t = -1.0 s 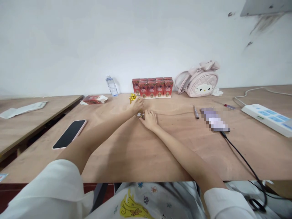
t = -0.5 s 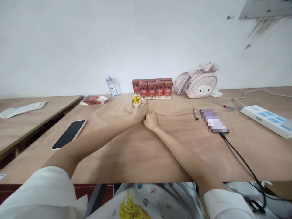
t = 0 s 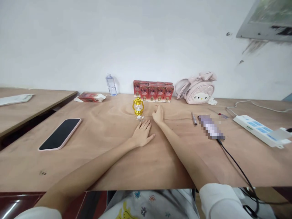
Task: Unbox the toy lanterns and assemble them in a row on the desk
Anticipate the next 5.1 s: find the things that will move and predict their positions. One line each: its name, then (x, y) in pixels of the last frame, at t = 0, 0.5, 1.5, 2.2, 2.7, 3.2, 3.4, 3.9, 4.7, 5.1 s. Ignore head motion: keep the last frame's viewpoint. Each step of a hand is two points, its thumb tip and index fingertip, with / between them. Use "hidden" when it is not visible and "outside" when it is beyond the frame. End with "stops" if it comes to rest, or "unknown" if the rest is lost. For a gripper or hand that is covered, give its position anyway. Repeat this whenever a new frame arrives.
red lantern box: (144, 92) (144, 92) (151, 98) (149, 120) (149, 122) (143, 116) (137, 112) (139, 112) (146, 116) (146, 118)
left hand: (155, 135)/(152, 124) (155, 135)/(152, 125) (154, 136)/(153, 126) (142, 122)/(141, 119) (142, 122)/(140, 119) (133, 114)/(137, 117) (127, 113)/(135, 114) (128, 112)/(136, 113) (136, 117)/(134, 116) (136, 118)/(135, 117)
right hand: (155, 113)/(154, 106) (141, 89)/(143, 85) (153, 107)/(157, 99) (164, 119)/(158, 120) (161, 124)/(160, 116) (168, 122)/(166, 117) (172, 132)/(169, 125) outside/(200, 209) (158, 124)/(159, 115) (158, 123)/(156, 124)

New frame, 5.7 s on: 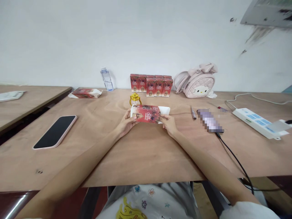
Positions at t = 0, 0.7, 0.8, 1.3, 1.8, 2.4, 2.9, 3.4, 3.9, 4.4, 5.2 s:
red lantern box: (147, 114) (143, 111) (141, 110) (133, 108) (141, 129) (119, 107) (129, 118) (128, 118) (125, 116) (122, 117) (126, 120)
black toy lantern: hidden (161, 110) (164, 107) (177, 106) (153, 103) stops
thin wire lantern handle: hidden hidden (177, 106) (182, 94) (156, 94) hidden hidden hidden hidden hidden hidden
left hand: (137, 118)/(135, 109) (134, 113)/(134, 110) (133, 112)/(134, 111) (121, 109)/(133, 110) (131, 116)/(139, 116) (136, 122)/(129, 107) (143, 128)/(140, 120) (142, 127)/(138, 118) (139, 125)/(140, 119) (137, 122)/(138, 117) (139, 129)/(140, 133)
right hand: (158, 117)/(157, 117) (168, 108)/(167, 111) (178, 101)/(177, 105) (180, 92)/(181, 95) (155, 92)/(156, 95) (148, 112)/(149, 109) (141, 131)/(147, 122) (146, 127)/(148, 124) (145, 127)/(145, 125) (143, 133)/(142, 117) (145, 129)/(142, 124)

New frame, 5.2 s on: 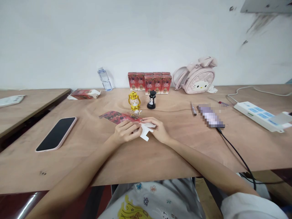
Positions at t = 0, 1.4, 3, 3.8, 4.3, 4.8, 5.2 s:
red lantern box: (123, 119) (73, 113) (72, 106) stops
black toy lantern: (151, 100) (151, 100) hidden (147, 118) (150, 117) (151, 117) (152, 116)
left hand: (138, 128)/(140, 131) (90, 112)/(86, 108) (116, 111)/(116, 107) (139, 123)/(139, 124) (138, 120)/(137, 124) (137, 119)/(136, 124) (143, 124)/(144, 126)
right hand: (144, 128)/(141, 123) (147, 125)/(147, 113) unknown

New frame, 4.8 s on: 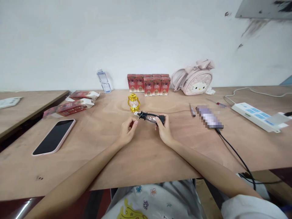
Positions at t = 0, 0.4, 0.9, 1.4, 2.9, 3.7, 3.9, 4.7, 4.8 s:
black toy lantern: (151, 119) (152, 118) (151, 117) (149, 121) (162, 111) (164, 110) (158, 113) (144, 116) (145, 116)
thin wire lantern handle: (138, 117) (143, 118) (142, 117) (132, 119) (136, 122) hidden hidden hidden hidden
left hand: (137, 121)/(136, 126) (144, 126)/(144, 127) (143, 126)/(142, 128) (130, 113)/(128, 119) (133, 115)/(134, 122) (153, 115)/(151, 110) (151, 117)/(147, 110) (138, 110)/(140, 114) (140, 111)/(140, 115)
right hand: (156, 118)/(159, 117) (155, 119)/(160, 116) (155, 118)/(160, 116) (155, 117)/(157, 118) (170, 109)/(166, 114) (171, 110)/(168, 112) (166, 110)/(162, 113) (154, 121)/(156, 120) (155, 120)/(156, 119)

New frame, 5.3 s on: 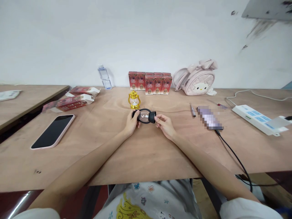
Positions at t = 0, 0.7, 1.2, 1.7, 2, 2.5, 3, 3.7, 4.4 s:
black toy lantern: (145, 116) (136, 113) (134, 114) (135, 116) (136, 112) (135, 115) (134, 115) (132, 117) (132, 117)
clear plastic battery pull tab: (156, 117) (151, 112) (148, 109) stops
small white battery cover: (148, 113) (140, 111) (135, 115) (139, 116) (144, 112) (139, 119) (137, 119) (134, 121) (135, 123)
left hand: (141, 110)/(138, 113) (131, 107)/(132, 113) (130, 108)/(132, 112) (131, 108)/(132, 114) (126, 108)/(132, 110) (128, 106)/(132, 106) (129, 107)/(133, 108) (128, 111)/(134, 110) (128, 111)/(130, 109)
right hand: (155, 118)/(156, 119) (156, 112)/(158, 114) (149, 110)/(150, 108) (151, 108)/(152, 109) (148, 113)/(149, 111) (139, 125)/(141, 116) (139, 125)/(137, 116) (137, 123)/(136, 122) (138, 121)/(137, 123)

